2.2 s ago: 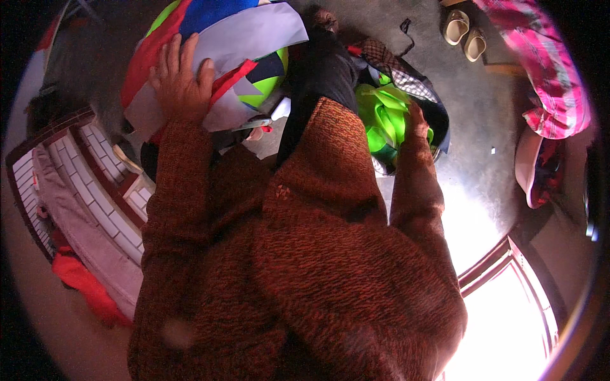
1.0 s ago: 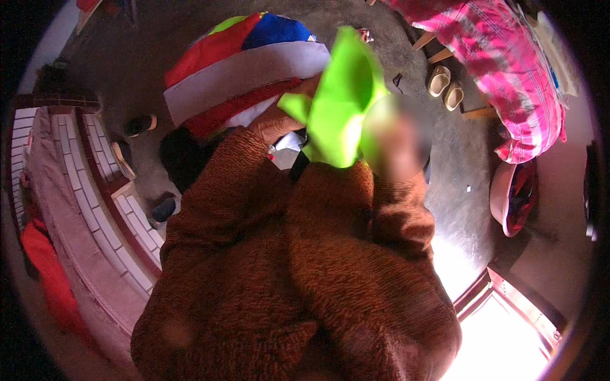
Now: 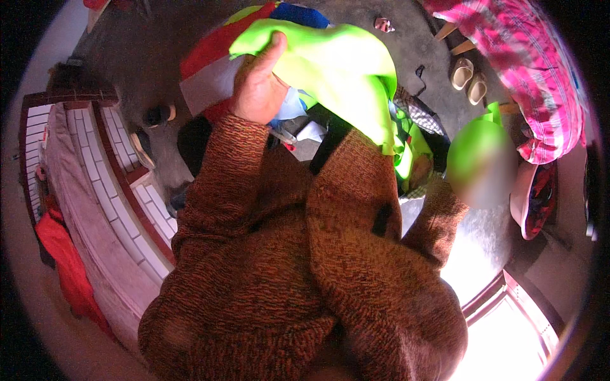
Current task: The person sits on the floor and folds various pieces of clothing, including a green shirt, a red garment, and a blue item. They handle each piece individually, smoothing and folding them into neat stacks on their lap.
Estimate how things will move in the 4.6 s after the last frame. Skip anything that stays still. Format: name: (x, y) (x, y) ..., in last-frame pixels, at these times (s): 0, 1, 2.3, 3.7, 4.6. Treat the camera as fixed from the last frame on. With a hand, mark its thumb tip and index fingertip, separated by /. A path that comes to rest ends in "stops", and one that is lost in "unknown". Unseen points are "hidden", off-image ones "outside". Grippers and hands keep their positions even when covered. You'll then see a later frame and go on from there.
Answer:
large neon green fabric piece with a hole: (329, 71) (244, 67) (256, 63) (267, 58) (259, 63)
long neon green fabric strip: (477, 143) (397, 120) (372, 109) (377, 115) (365, 126)
left hand: (269, 35)/(296, 26) (137, 77)/(155, 58) (176, 96)/(175, 89) (284, 20)/(278, 1) (349, 106)/(354, 106)
right hand: (468, 134)/(483, 132) (391, 138)/(393, 132) (381, 122)/(376, 118) (379, 132)/(383, 123) (332, 166)/(328, 154)

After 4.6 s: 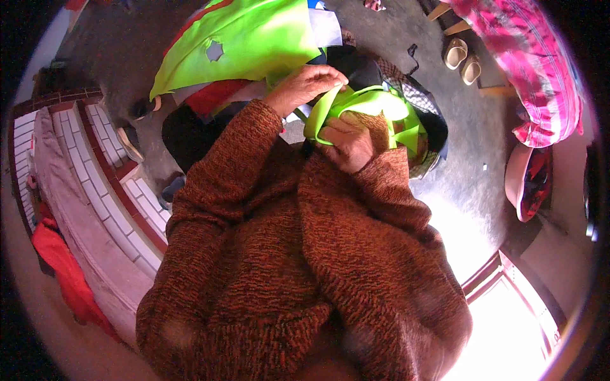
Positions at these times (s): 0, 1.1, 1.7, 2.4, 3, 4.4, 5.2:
long neon green fabric strip: (357, 105) (366, 108) (343, 90) (219, 52) (223, 61) stops
small tapered neon green fabric piece: hidden hidden hidden (310, 134) (347, 106) (335, 121) (313, 111)
left hand: (340, 84)/(345, 84) (364, 111)/(357, 95) (356, 65)/(358, 65) (160, 59)/(169, 53) (161, 68)/(155, 62) (320, 104)/(328, 92) (288, 75)/(294, 80)
right hand: (325, 147)/(319, 136) (316, 159)/(305, 149) (317, 154)/(310, 145) (323, 147)/(318, 141) (363, 117)/(363, 107) (347, 101)/(329, 96) (345, 112)/(332, 95)

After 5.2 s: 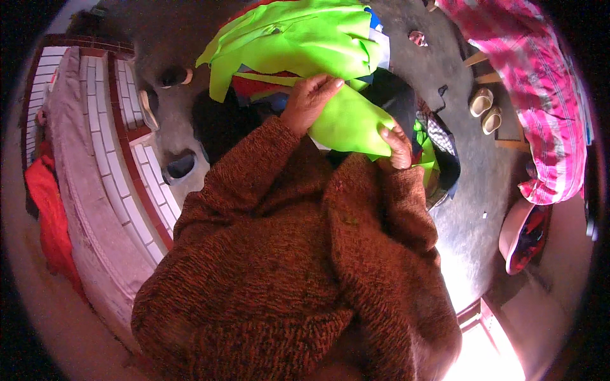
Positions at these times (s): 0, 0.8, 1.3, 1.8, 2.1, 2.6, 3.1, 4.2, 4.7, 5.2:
small tapered neon green fabric piece: (351, 122) (346, 59) (306, 25) (298, 20) (289, 26) (329, 39) stops
wide neon green fabric piece: hidden hidden hidden hidden hidden hidden hidden (393, 147) (418, 162) (419, 169)
left hand: (340, 82)/(341, 88) (330, 16)/(336, 11) (261, 11)/(259, 2) (246, 13)/(256, 0) (239, 20)/(244, 12) (307, 28)/(298, 7) stops
right hand: (381, 130)/(371, 112) (369, 127)/(366, 117) (371, 124)/(365, 116) (370, 124)/(364, 116) (370, 125)/(364, 116) (370, 126)/(362, 117) (441, 155)/(441, 152) (388, 163)/(394, 160) (430, 164)/(427, 161) (435, 170)/(436, 169)

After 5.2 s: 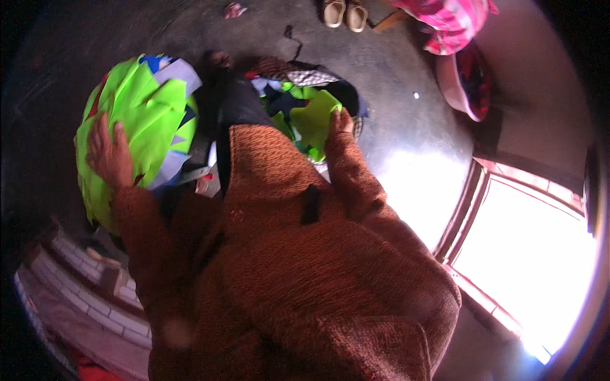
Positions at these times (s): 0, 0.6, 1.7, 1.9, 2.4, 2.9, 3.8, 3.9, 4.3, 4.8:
wide neon green fabric piece: (317, 119) (253, 90) (227, 122) (211, 132) (194, 137) (182, 143) (126, 84) (133, 106) (136, 118) (137, 119)
rounded neon green fabric piece: hidden hidden hidden hidden (251, 117) (292, 101) stops
left hand: (120, 123)/(104, 112) (124, 124)/(107, 114) (210, 133)/(208, 122) (187, 141)/(188, 125) (154, 157)/(157, 134) (131, 163)/(132, 141) (74, 138)/(81, 133) (90, 146)/(95, 143) (109, 161)/(95, 154) (119, 172)/(97, 172)
right hand: (331, 109)/(332, 106) (274, 92)/(260, 86) (237, 150)/(228, 135) (239, 148)/(230, 129) (236, 153)/(238, 109) (299, 88)/(291, 83) (288, 100)/(287, 95) stops

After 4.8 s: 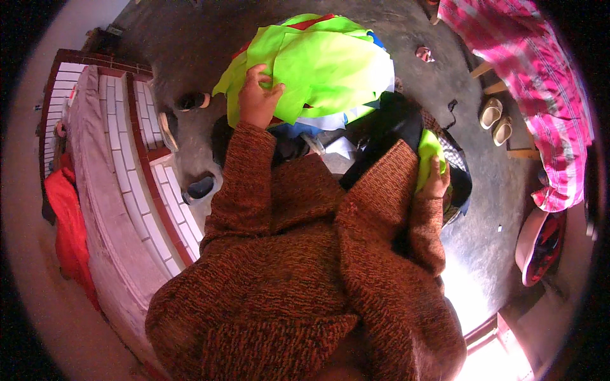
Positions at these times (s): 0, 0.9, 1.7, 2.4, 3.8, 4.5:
rounded neon green fabric piece: (430, 157) (393, 147) (364, 39) (310, 61) (316, 64) (316, 64)
left hand: (281, 86)/(264, 68) (369, 142)/(374, 139) (326, 13)/outside (269, 57)/(262, 40) (311, 57)/(302, 36) (312, 58)/(304, 37)
right hand: (435, 155)/(436, 151) (354, 182)/(359, 173) (359, 177)/(360, 172) (359, 173)/(359, 169) (394, 182)/(411, 179) (399, 182)/(403, 183)

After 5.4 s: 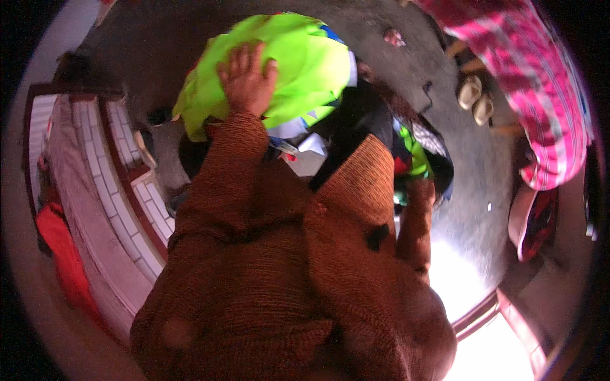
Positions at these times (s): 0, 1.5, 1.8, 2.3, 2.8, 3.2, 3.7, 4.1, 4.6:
left hand: (272, 63)/(259, 44) (254, 65)/(237, 53) (247, 68)/(227, 53) (246, 69)/(227, 54) (247, 69)/(228, 55) (245, 67)/(227, 55) (237, 66)/(223, 52) (233, 65)/(222, 51) (229, 64)/(220, 50)
right hand: (419, 180)/(424, 174) (270, 47)/(266, 29) (272, 49)/(277, 27) (271, 49)/(276, 28) (273, 50)/(277, 29) (275, 53)/(278, 31) (315, 84)/(314, 65) (436, 148)/(436, 142) (399, 173)/(414, 163)

